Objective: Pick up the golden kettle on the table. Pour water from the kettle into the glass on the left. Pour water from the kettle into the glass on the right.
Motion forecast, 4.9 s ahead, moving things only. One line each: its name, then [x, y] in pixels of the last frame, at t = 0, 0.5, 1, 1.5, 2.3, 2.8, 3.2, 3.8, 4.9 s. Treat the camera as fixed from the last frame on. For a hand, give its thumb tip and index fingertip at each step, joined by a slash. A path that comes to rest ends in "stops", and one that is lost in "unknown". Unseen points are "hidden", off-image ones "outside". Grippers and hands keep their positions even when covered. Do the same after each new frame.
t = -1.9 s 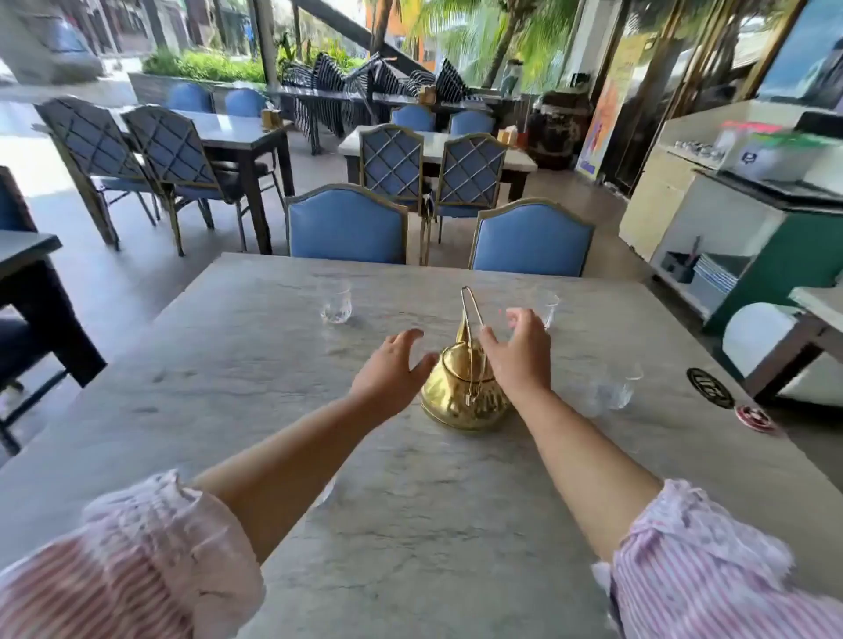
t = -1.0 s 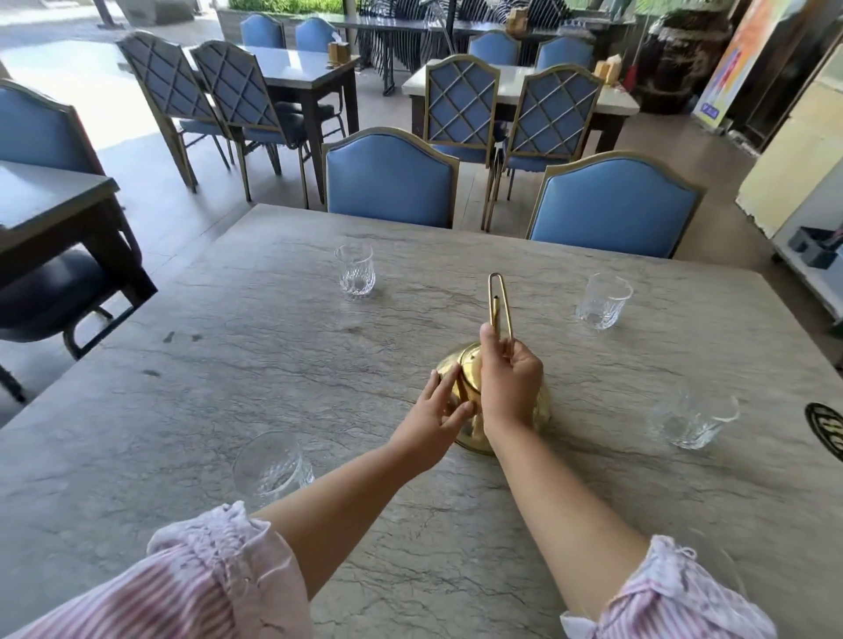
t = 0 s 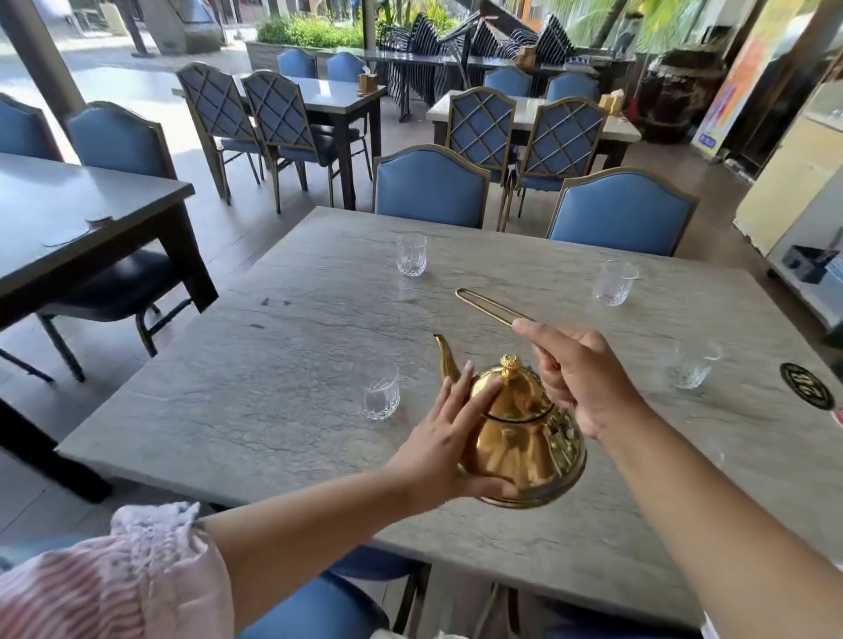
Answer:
golden kettle: [518, 437] [474, 446] [458, 431] [458, 424] [460, 426] [460, 425] [460, 426] [463, 433] [583, 542]
left hand: [513, 493]/[501, 377] [473, 520]/[454, 384] [460, 494]/[433, 378] [462, 482]/[427, 373] [463, 484]/[429, 375] [464, 482]/[429, 373] [464, 484]/[430, 373] [464, 488]/[433, 375] [543, 593]/[590, 449]
right hand: [517, 319]/[554, 363] [447, 330]/[484, 365] [408, 320]/[439, 346] [394, 317]/[422, 339] [391, 319]/[417, 339] [389, 317]/[415, 338] [390, 316]/[414, 338] [401, 321]/[429, 344] [642, 394]/[672, 473]

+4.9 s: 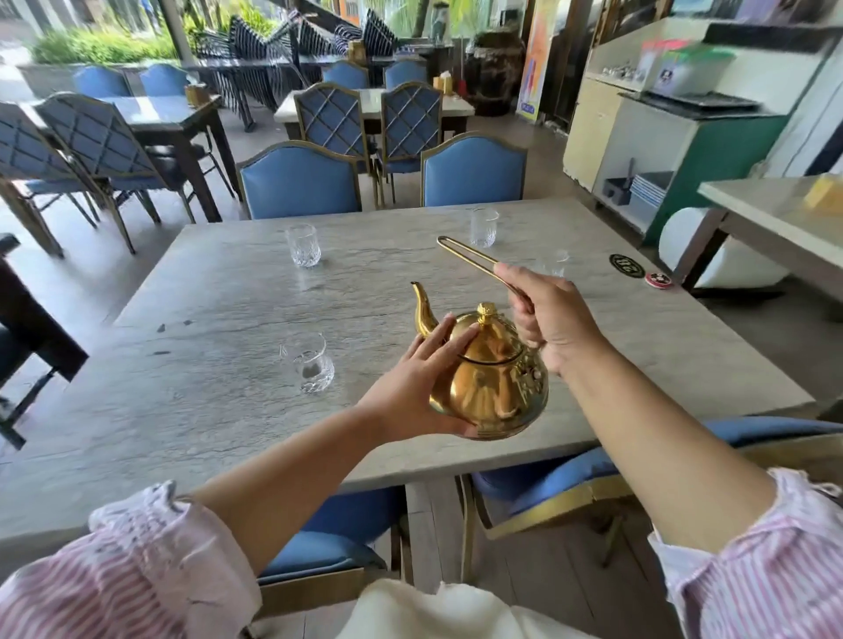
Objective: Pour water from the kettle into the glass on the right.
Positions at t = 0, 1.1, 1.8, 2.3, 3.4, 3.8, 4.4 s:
golden kettle: [489, 375] [751, 342] [705, 340] [700, 333] stops
left hand: [478, 434]/[478, 318] [729, 393]/[708, 295] [707, 389]/[662, 306] [703, 377]/[648, 302] [711, 374]/[645, 305] stops
right hand: [495, 262]/[525, 304] [741, 235]/[786, 269] [644, 263]/[682, 276] [629, 259]/[659, 273] [617, 263]/[648, 273] stops

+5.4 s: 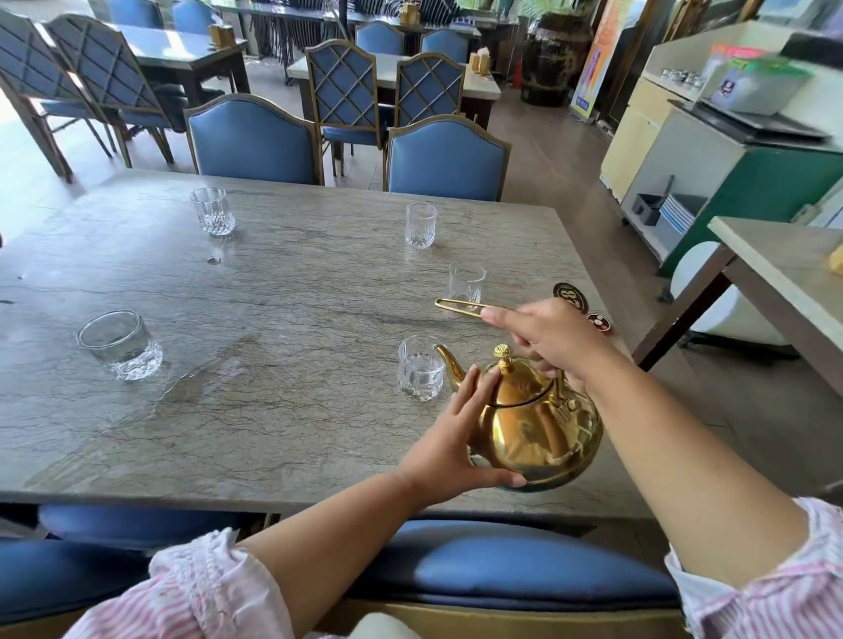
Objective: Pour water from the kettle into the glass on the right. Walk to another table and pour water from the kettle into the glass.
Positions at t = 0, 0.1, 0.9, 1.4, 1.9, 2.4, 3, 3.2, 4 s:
golden kettle: [532, 424] [532, 427] [738, 440] outside [824, 349] [727, 254] [609, 209] [586, 213] [552, 211]
left hand: [524, 482]/[500, 364] [527, 485]/[505, 366] [700, 491]/[716, 382] outside [809, 395]/[795, 324] [713, 292]/[695, 238] [603, 245]/[585, 200] [585, 246]/[554, 209] [558, 236]/[522, 214]
right hand: [480, 308]/[519, 338] [493, 313]/[530, 343] [754, 334]/[790, 381] outside [833, 284]/outside [728, 194]/[745, 212] [590, 165]/[614, 168] [563, 172]/[587, 174] [518, 194]/[530, 192]

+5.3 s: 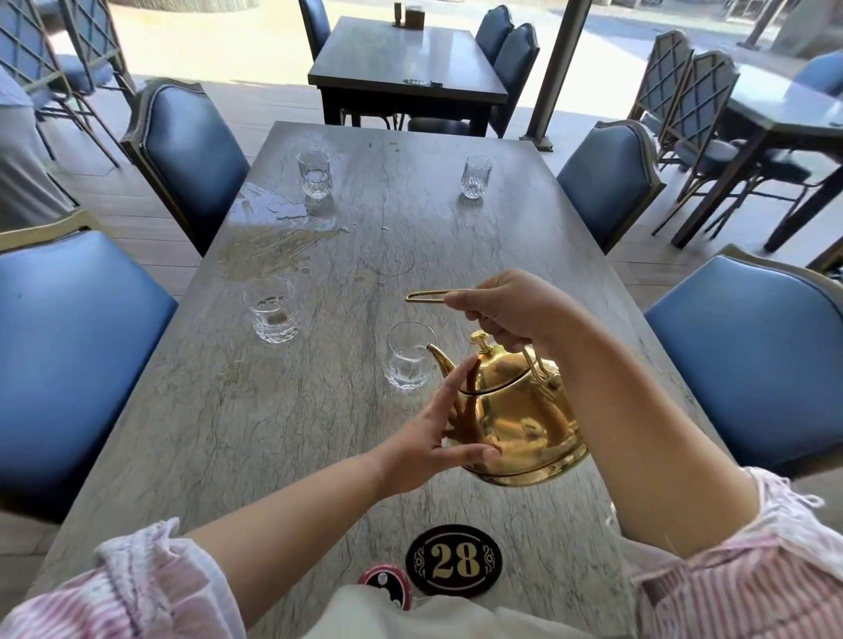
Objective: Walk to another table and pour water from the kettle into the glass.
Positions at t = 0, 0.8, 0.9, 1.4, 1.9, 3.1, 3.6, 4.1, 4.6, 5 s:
golden kettle: [516, 412] [511, 418] [511, 419] [540, 419] [654, 393] [660, 341] stops
left hand: [496, 456]/[482, 356] [494, 461]/[484, 357] [493, 464]/[485, 359] [522, 469]/[528, 368] [625, 441]/[628, 347] [644, 370]/[629, 295] [649, 369]/[631, 293] [661, 363]/[630, 291] [647, 369]/[626, 294] [646, 366]/[627, 291]
right hand: [441, 297]/[469, 321] [442, 301]/[471, 324] [445, 301]/[475, 326] [562, 318]/[587, 350] [663, 292]/[693, 325] [609, 244]/[610, 264] [600, 246]/[607, 264] stops

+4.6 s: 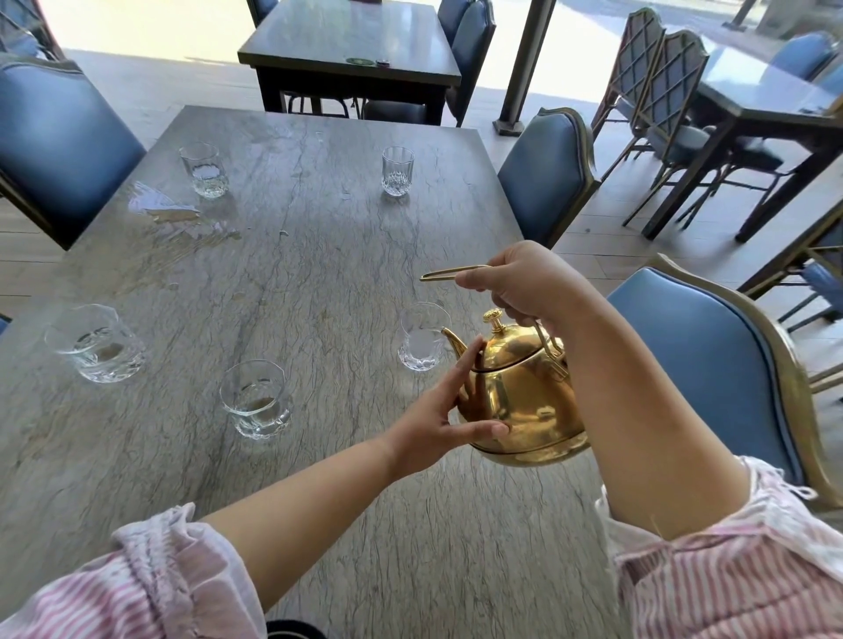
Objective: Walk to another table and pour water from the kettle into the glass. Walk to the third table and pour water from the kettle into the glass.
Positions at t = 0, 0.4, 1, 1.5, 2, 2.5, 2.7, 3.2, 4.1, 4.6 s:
golden kettle: [523, 393] [522, 390] [522, 397] [525, 429] [585, 595] outside outside outside outside [807, 187]
left hand: [508, 432]/[490, 335] [507, 429]/[491, 332] [503, 437]/[493, 337] [497, 467]/[504, 362] [532, 613]/[572, 484] outside outside outside outside [790, 198]/[771, 171]
right hand: [453, 277]/[472, 297] [452, 275]/[470, 296] [457, 278]/[475, 301] [514, 314]/[537, 346] [638, 457]/[677, 545] outside outside outside outside [822, 132]/outside

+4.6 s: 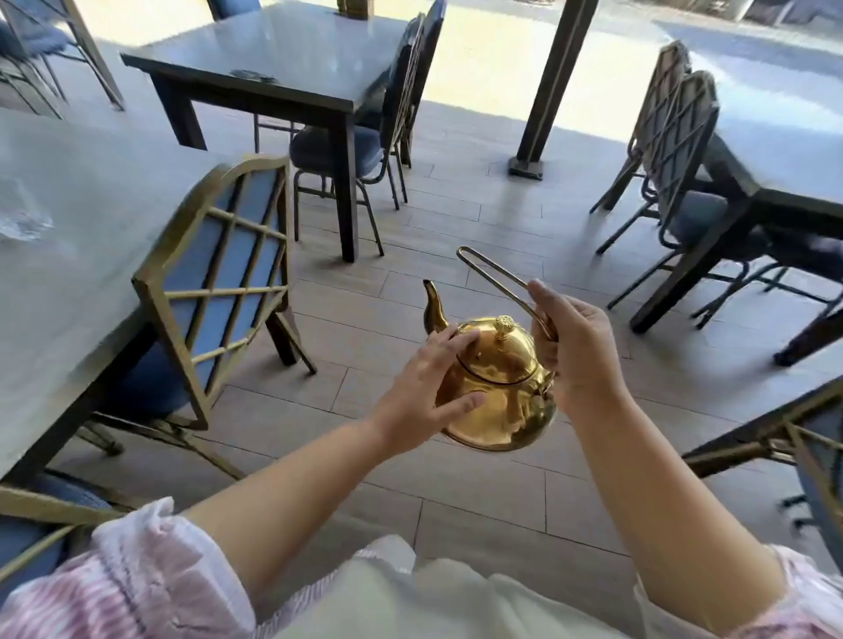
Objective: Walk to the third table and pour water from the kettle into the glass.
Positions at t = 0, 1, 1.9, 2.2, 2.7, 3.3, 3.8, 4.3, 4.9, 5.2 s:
golden kettle: [495, 387] [392, 110] [219, 62] [156, 63] [50, 73] [8, 73] outside outside stops
left hand: [486, 394]/[478, 330] [389, 119]/[374, 98] [225, 79]/[187, 63] [166, 79]/[121, 67] [64, 89]/[17, 76] [13, 85]/outside [8, 101]/outside [6, 109]/outside [4, 113]/outside [5, 113]/outside
right hand: [530, 282]/[550, 334] [386, 57]/[397, 69] [179, 14]/[194, 22] [98, 13]/[120, 16] outside outside outside outside outside outside

